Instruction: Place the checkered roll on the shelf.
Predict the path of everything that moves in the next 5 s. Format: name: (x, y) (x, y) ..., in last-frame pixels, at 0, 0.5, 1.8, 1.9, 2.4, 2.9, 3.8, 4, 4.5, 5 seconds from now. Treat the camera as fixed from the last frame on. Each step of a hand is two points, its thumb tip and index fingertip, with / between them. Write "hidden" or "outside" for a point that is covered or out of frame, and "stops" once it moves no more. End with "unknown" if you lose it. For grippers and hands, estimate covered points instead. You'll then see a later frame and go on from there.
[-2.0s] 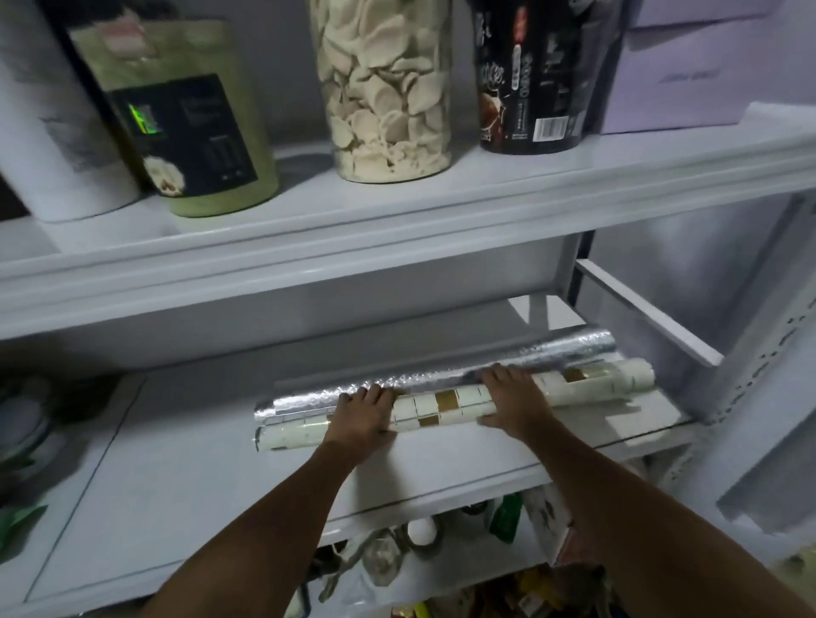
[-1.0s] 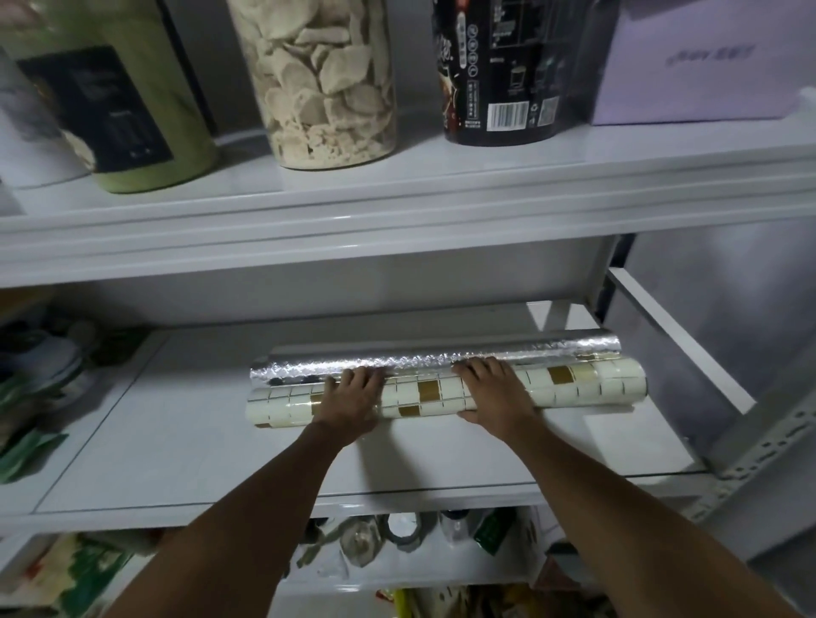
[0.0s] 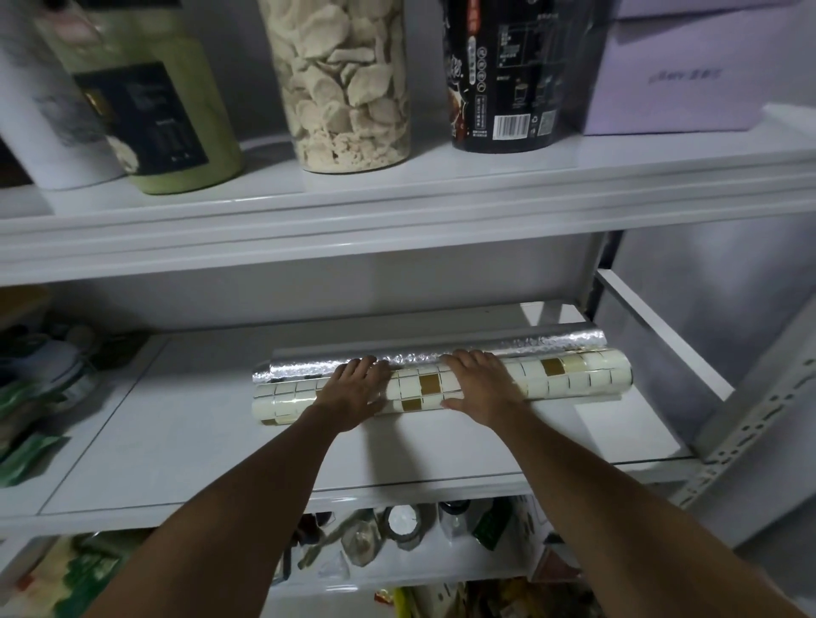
checkered roll: (440, 387) (458, 401) stops
left hand: (387, 399)/(385, 358) (439, 369)/(439, 328) unknown
right hand: (439, 396)/(441, 349) (477, 364)/(481, 321) unknown

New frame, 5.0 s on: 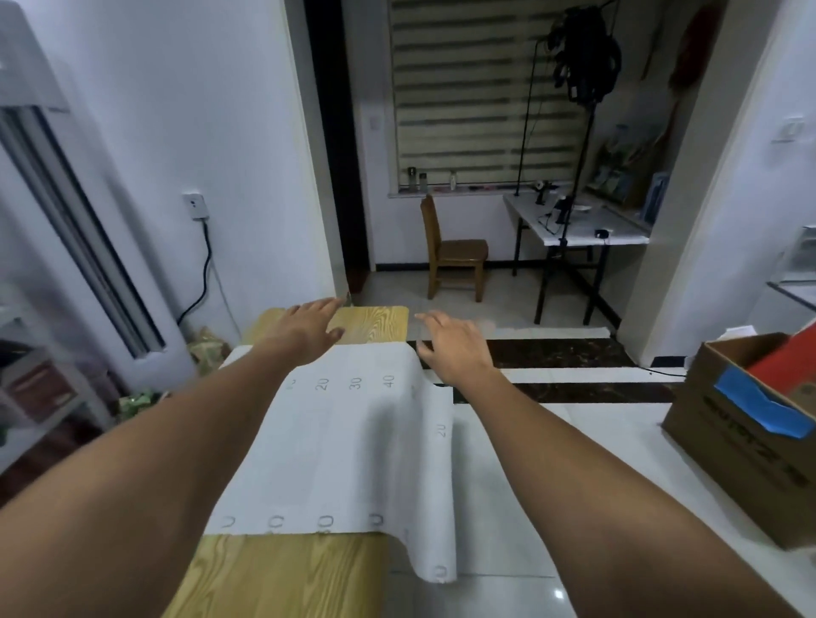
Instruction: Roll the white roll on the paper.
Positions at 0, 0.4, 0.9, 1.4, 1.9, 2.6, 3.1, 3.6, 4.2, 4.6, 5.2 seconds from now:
white grid-printed paper roll: (331, 440) (331, 440) (331, 440) (331, 440) (331, 440) (331, 415) (335, 423) (311, 417) (290, 408) (284, 399) (298, 396)
left hand: (341, 326)/(341, 294) (358, 346)/(350, 320) (347, 340)/(335, 322) (297, 382)/(275, 371) (312, 419)/(288, 415) (350, 430)/(307, 434) (318, 429)/(291, 436) (333, 427)/(296, 438) (302, 431)/(288, 438) (333, 399)/(305, 414) (313, 416)/(303, 428)
right hand: (419, 337)/(418, 307) (421, 347)/(417, 323) (393, 324)/(384, 308) (330, 351)/(313, 343) (314, 389)/(296, 386) (337, 410)/(317, 409) (319, 425)/(290, 419) (312, 417)/(300, 419) (310, 420)/(291, 417) (297, 415)/(286, 417) (332, 410)/(317, 410)

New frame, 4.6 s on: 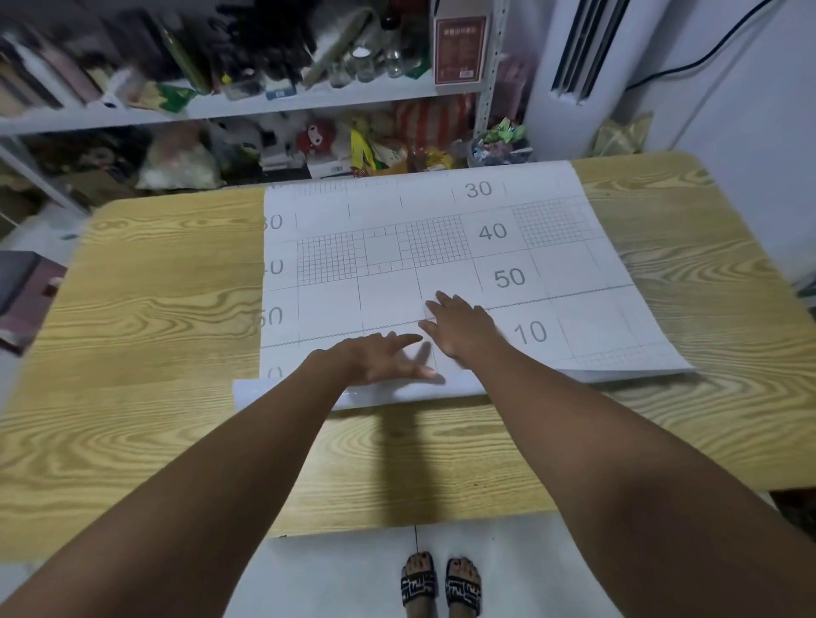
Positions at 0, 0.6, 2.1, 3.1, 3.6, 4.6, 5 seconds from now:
white grid-printed paper roll: (433, 287) (442, 304) (429, 302) (422, 307) stops
left hand: (437, 376)/(421, 333) (408, 349)/(400, 339) (365, 349)/(357, 354) (379, 366)/(387, 349) (382, 359)/(395, 342) (389, 372)/(395, 347) (380, 370)/(396, 357)
right hand: (422, 320)/(429, 302) (436, 378)/(435, 349) (470, 352)/(441, 338) (434, 363)/(433, 349) (445, 358)/(446, 346) (435, 386)/(441, 350) (448, 365)/(446, 345)

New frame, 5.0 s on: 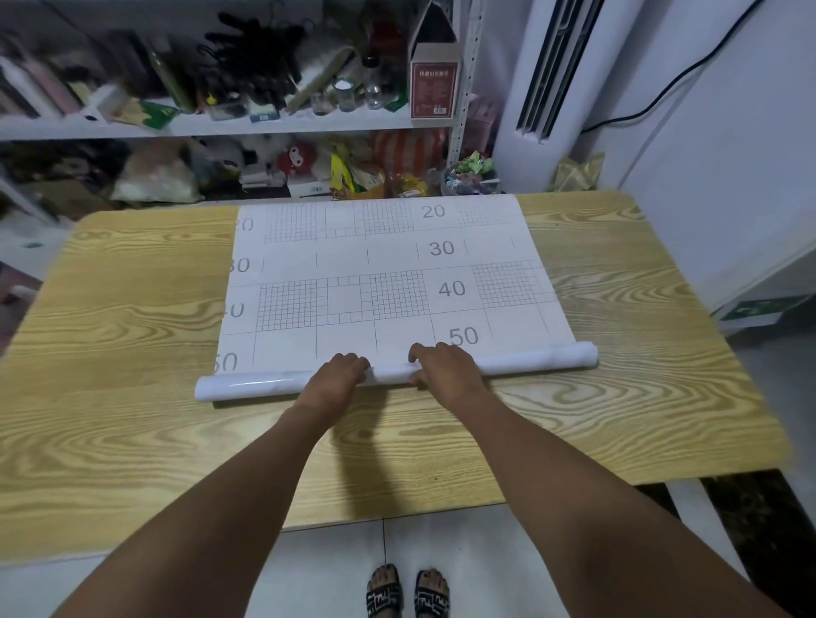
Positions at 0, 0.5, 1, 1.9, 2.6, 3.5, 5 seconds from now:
right hand: (414, 371)/(412, 353) (411, 371)/(412, 362) (425, 374)/(417, 344) (427, 379)/(420, 350) (424, 382)/(418, 349) (421, 384)/(428, 358) (420, 374)/(420, 362)

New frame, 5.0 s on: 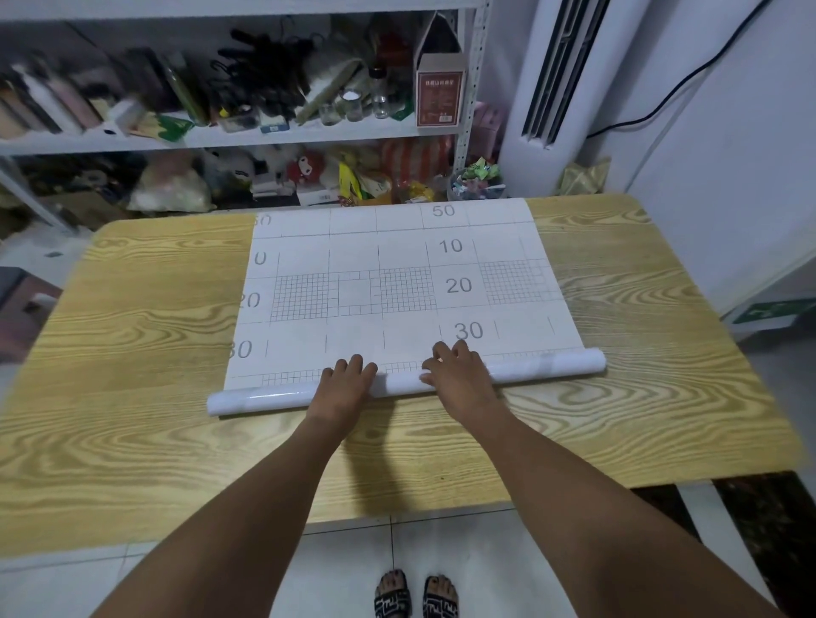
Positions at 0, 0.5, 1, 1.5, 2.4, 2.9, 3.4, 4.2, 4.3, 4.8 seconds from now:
left hand: (360, 385)/(370, 364) (358, 392)/(374, 369) (360, 383)/(375, 358) (362, 389)/(371, 359) (360, 389)/(365, 369) (351, 388)/(373, 357) (364, 385)/(371, 362) (357, 388)/(373, 361) (362, 384)/(374, 356) (340, 400)/(370, 371)
right hand: (426, 375)/(426, 363) (435, 376)/(432, 365) (422, 391)/(434, 365) (421, 369)/(424, 360) (424, 373)/(427, 353) (441, 377)/(425, 360) (428, 371)/(431, 363) (424, 374)/(426, 358) stops

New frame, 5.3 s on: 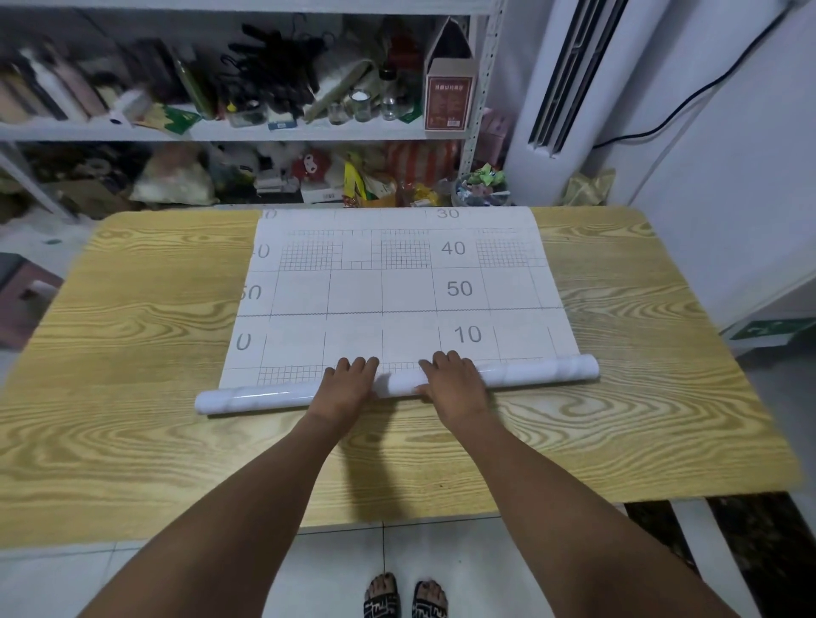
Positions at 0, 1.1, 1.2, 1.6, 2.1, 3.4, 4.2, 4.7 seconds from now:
left hand: (355, 386)/(371, 357) (357, 383)/(371, 366) (351, 385)/(375, 361) (345, 394)/(372, 363) (350, 392)/(376, 355) (366, 410)/(370, 380) (355, 389)/(375, 361) (372, 396)/(365, 367)
right hand: (414, 382)/(424, 364) (413, 390)/(426, 371) (415, 384)/(426, 367) (421, 374)/(428, 362) (416, 406)/(428, 370) (424, 379)/(429, 364) (410, 397)/(427, 360) (427, 379)/(431, 363)

